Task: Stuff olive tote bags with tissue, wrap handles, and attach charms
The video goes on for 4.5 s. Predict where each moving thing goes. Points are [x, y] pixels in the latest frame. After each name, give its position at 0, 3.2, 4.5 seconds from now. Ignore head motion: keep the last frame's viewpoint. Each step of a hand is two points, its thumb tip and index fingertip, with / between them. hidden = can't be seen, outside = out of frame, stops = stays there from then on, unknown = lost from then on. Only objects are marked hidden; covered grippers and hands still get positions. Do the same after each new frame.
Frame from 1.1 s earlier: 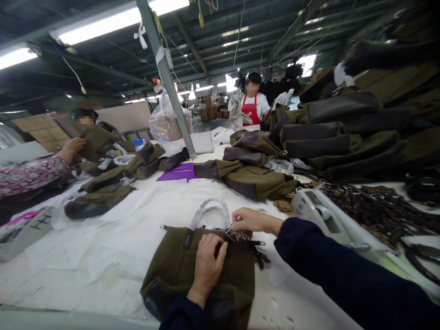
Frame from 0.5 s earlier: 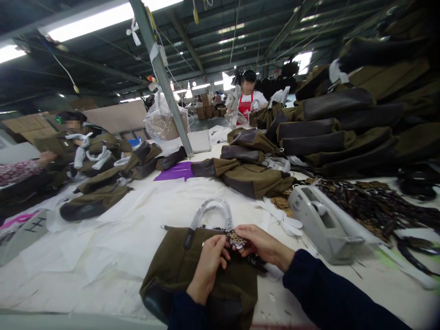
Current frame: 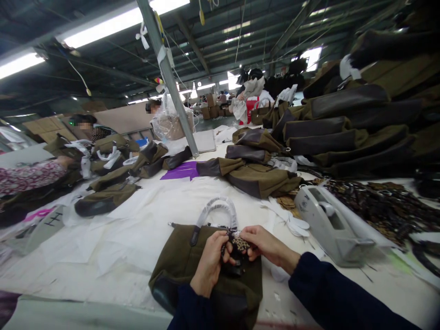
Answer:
leopard-print charm with braided cord: [238, 246] [232, 254] [231, 256]
left hand: [231, 235]/[233, 238] [239, 248]/[230, 246] [235, 245]/[232, 251]
right hand: [236, 233]/[240, 241] outside [289, 272]/[279, 273]

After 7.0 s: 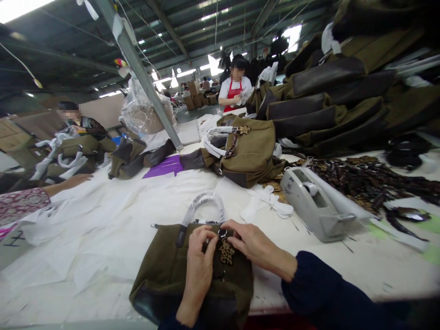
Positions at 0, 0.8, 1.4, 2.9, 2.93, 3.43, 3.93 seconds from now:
left hand: [216, 238]/[217, 242] [218, 241]/[217, 241] [215, 239]/[220, 235] [215, 237]/[215, 244] [215, 237]/[215, 245] [214, 233]/[217, 231] [218, 231]/[218, 233]
right hand: [230, 241]/[222, 233] [231, 242]/[234, 247] [223, 239]/[226, 239] [235, 229]/[237, 231] [237, 227]/[239, 230] [224, 234]/[225, 238] [215, 241]/[212, 243]

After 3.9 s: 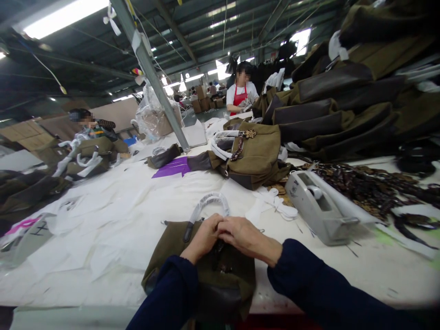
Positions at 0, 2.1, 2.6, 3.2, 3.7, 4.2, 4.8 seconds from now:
leopard-print charm with braided cord: [221, 246] hidden [239, 241] [243, 246] stops
left hand: [223, 229]/[224, 232] [221, 225]/[222, 225] [220, 230]/[222, 232] [237, 223]/[235, 222] [240, 224]/[239, 227] stops
right hand: [220, 238]/[217, 240] [227, 222]/[223, 222] [250, 227]/[253, 232] [242, 222]/[241, 225] [242, 222]/[240, 223] [242, 222]/[240, 225] [239, 223]/[239, 228]

